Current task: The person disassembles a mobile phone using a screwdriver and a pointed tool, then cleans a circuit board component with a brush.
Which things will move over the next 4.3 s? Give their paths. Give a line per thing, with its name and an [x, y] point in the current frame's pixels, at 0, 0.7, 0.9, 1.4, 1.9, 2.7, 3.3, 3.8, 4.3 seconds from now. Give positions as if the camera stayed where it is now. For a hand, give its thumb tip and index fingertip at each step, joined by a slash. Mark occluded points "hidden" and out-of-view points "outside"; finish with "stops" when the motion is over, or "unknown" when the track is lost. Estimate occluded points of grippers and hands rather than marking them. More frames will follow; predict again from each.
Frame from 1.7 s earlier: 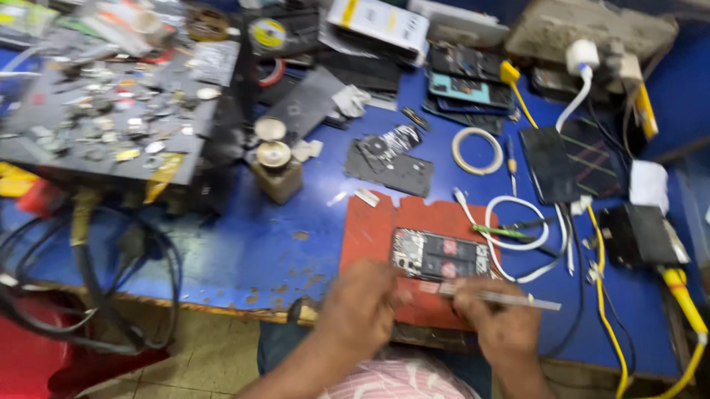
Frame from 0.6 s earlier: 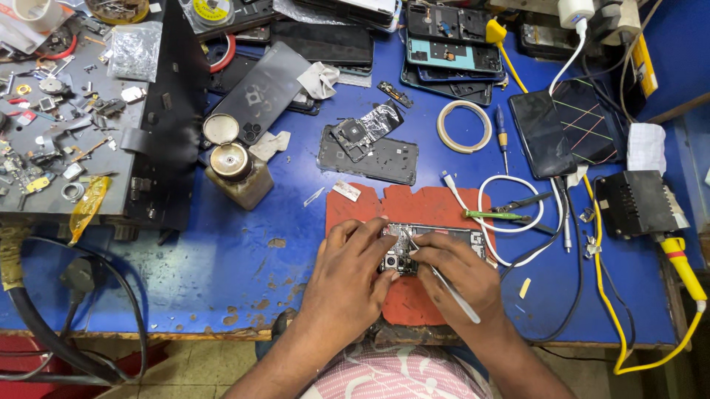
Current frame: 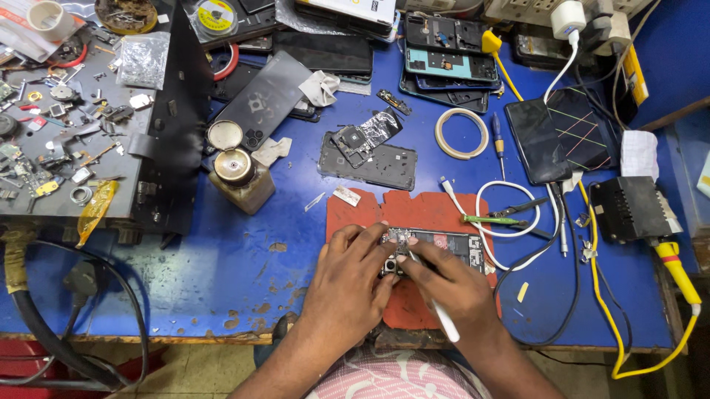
metal tweezers: [435, 301] [454, 291] [457, 287] [462, 279] [475, 262] [444, 298] [449, 296] [451, 297] [455, 299]
left hand: [390, 282]/[391, 242] [393, 281]/[393, 242] [393, 280]/[392, 242] [392, 279]/[392, 242] [392, 281]/[388, 225] [390, 280]/[389, 240] stops
right hand: [417, 273]/[406, 256] [425, 270]/[420, 258] [429, 269]/[422, 255] [432, 262]/[427, 248] [443, 252]/[444, 241] [419, 275]/[417, 268] [423, 277]/[423, 265] [426, 275]/[426, 266] [428, 278]/[429, 270]

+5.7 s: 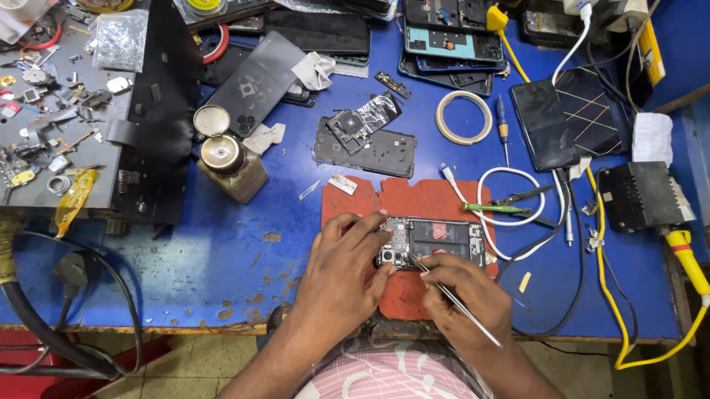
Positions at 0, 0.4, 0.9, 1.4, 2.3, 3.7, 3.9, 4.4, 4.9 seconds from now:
metal tweezers: [455, 301] [453, 325] [471, 302] [476, 283] [457, 319] [439, 310] [405, 341] [413, 343] [489, 299]
left hand: [390, 270]/[387, 231] [389, 270]/[388, 233] [391, 271]/[392, 231] [391, 272]/[391, 228] [392, 276]/[387, 218] [370, 276]/[384, 217] [374, 276]/[384, 217] [384, 276]/[387, 223] [398, 278]/[395, 216]
right hand: [430, 284]/[431, 274] [431, 287]/[433, 275] [441, 291]/[442, 281] [441, 276]/[444, 271] [429, 298]/[429, 286] [400, 294]/[404, 277] [388, 312]/[390, 294] [395, 306]/[396, 289] [453, 274]/[456, 263]

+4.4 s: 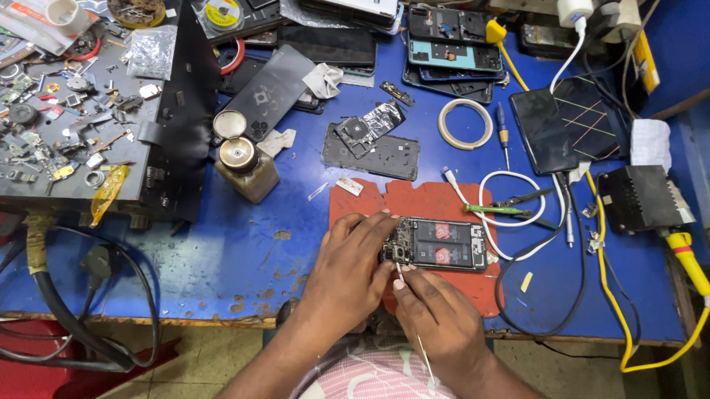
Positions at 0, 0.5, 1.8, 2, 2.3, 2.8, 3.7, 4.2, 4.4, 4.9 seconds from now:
metal tweezers: [417, 332] [490, 291] [491, 130] [521, 155] [574, 264] [511, 258] [420, 249] [416, 247] [437, 246] [494, 260]
opened phone body with red-labelled battery: [435, 245] [432, 245] [448, 119] stops
phone circuit board: [398, 241] [391, 246] [382, 237] [383, 237] [419, 241] [419, 242] [412, 246] [412, 248] [417, 248] [420, 246]
large square camera module: [389, 253] [385, 257] [373, 252] [375, 252] [412, 255] [413, 255] [408, 260] [408, 262] [411, 260] [414, 260]
small camera module: hidden hidden [386, 251] [388, 251] [425, 256] hidden hidden hidden [424, 261] [426, 261]
left hand: [389, 269]/[392, 218] [402, 271]/[400, 211] [378, 265]/[387, 213] [380, 265]/[388, 212] [415, 270]/[413, 208] [412, 270]/[414, 204] [404, 270]/[404, 202] [402, 271]/[402, 201] [405, 272]/[410, 212] [411, 260]/[413, 248]
right hand: [400, 298]/[401, 281] [456, 268]/[458, 257] [459, 148]/[484, 118] [485, 152]/[503, 136] [525, 243]/[508, 218] [435, 253]/[429, 246] [429, 257]/[427, 250] [435, 257]/[429, 246] [439, 249]/[436, 241] [469, 244]/[469, 238]

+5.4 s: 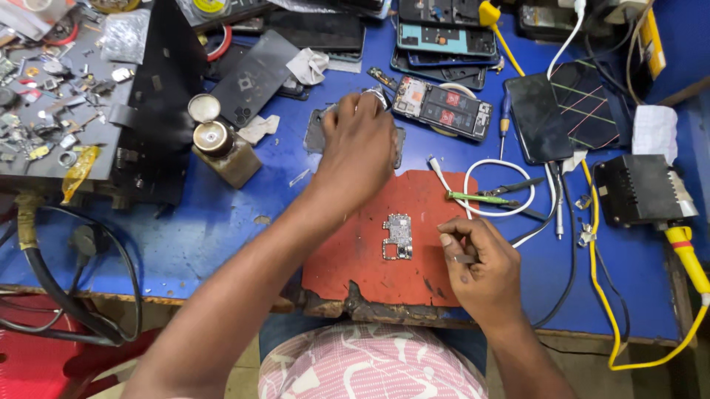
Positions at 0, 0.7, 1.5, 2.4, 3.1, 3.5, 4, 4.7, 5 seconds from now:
metal tweezers: [466, 258] [431, 258] [385, 290] [444, 268] [402, 281] [408, 270] [390, 143] [446, 185] [457, 219]
large square camera module: [391, 203] [388, 145] stops
small camera module: [405, 250] [400, 250] hidden hidden hidden hidden [377, 136] [381, 132] [381, 132]
left hand: [389, 144]/[386, 137] [385, 248]/[388, 215] [375, 257]/[384, 219] [381, 248]/[379, 237] [368, 157]/[366, 153] [377, 140]/[378, 133] [339, 119]/[338, 112] [374, 181]/[375, 165] [397, 263]/[400, 205]
right hand: [444, 234]/[447, 228] [430, 245]/[423, 236] [398, 261]/[399, 249] [426, 248]/[429, 235] [410, 261]/[412, 249] [410, 252]/[417, 244] [392, 145]/[393, 133] [450, 195]/[450, 182] [466, 229]/[467, 213]

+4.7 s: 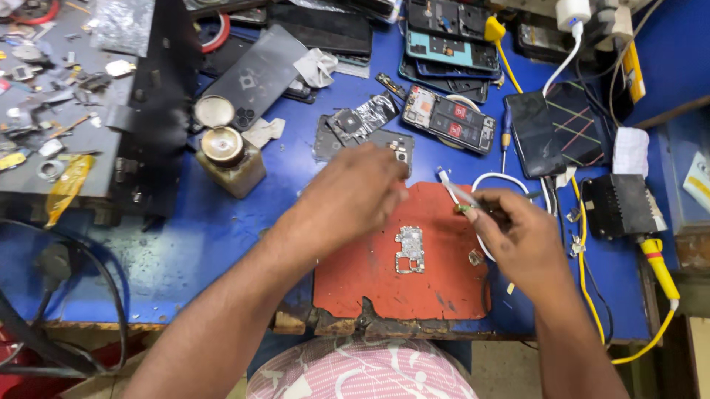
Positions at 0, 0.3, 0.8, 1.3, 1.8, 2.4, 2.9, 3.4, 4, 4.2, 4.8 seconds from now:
metal tweezers: [470, 202] [473, 238] [474, 244] [535, 240] [481, 209] hidden hidden [492, 224] [521, 239] stops
phone circuit board: [410, 249] [425, 246] [414, 244] [398, 243] stops
solvent bottle with metal flip lid: [232, 162] [232, 162] [232, 162] [232, 162] [232, 162] [232, 162] [232, 162] [232, 162] [232, 162] [232, 162] [324, 210]
purple toothbrush: hidden hidden hidden hidden outside outside outside outside [408, 276] [484, 222] [424, 255]
left hand: [397, 196]/[398, 179] [417, 280]/[420, 220] [407, 279]/[418, 214] [415, 204]/[429, 184] [230, 239]/[219, 228] outside outside outside [313, 273]/[292, 246] [246, 196]/[163, 144] [318, 231]/[329, 190]
right hand: [470, 211]/[468, 197] [483, 244]/[485, 228] [490, 252]/[492, 241] [529, 240]/[534, 227] [459, 211]/[462, 205] [290, 257]/[284, 251] [452, 197]/[453, 188] [503, 241]/[506, 236] [425, 302]/[422, 266] [484, 253]/[485, 219] [448, 268]/[430, 251]

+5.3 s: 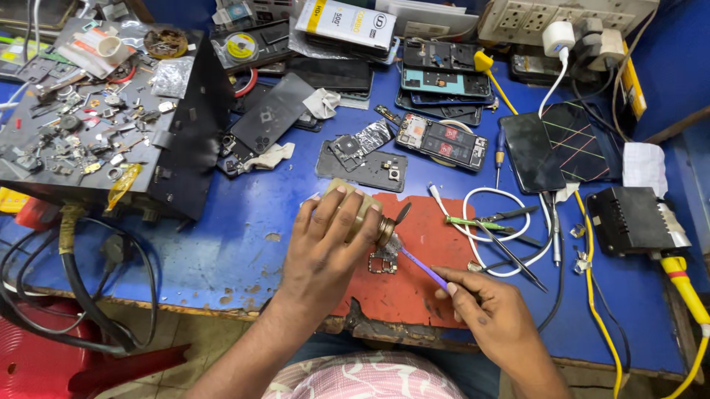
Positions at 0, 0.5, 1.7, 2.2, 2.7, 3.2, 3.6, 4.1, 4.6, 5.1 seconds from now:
phone circuit board: [384, 256] [384, 256] [384, 256] [384, 256] [384, 256] [396, 264] [394, 267] [391, 266] stops
solvent bottle with metal flip lid: [353, 217] [363, 216] [345, 220] [238, 192] stops
purple toothbrush: [427, 272] [430, 273] [455, 246] [411, 259] [454, 248] [436, 252] [431, 257] stops
left hand: [358, 235]/[373, 204] [369, 237]/[382, 209] [342, 239]/[350, 201] [261, 204]/[217, 178] [282, 263]/[255, 247] [383, 279]/[383, 234] [381, 277]/[378, 227] [377, 277]/[372, 221] [375, 276]/[364, 218] [375, 277]/[365, 219]
right hand: [450, 288]/[437, 272] [453, 288]/[438, 274] [474, 267]/[470, 249] [442, 294]/[435, 272] [474, 270]/[478, 257] [475, 272]/[462, 253] [480, 287]/[450, 262] [466, 267]/[446, 256] [465, 270]/[445, 257] [473, 275]/[452, 261]

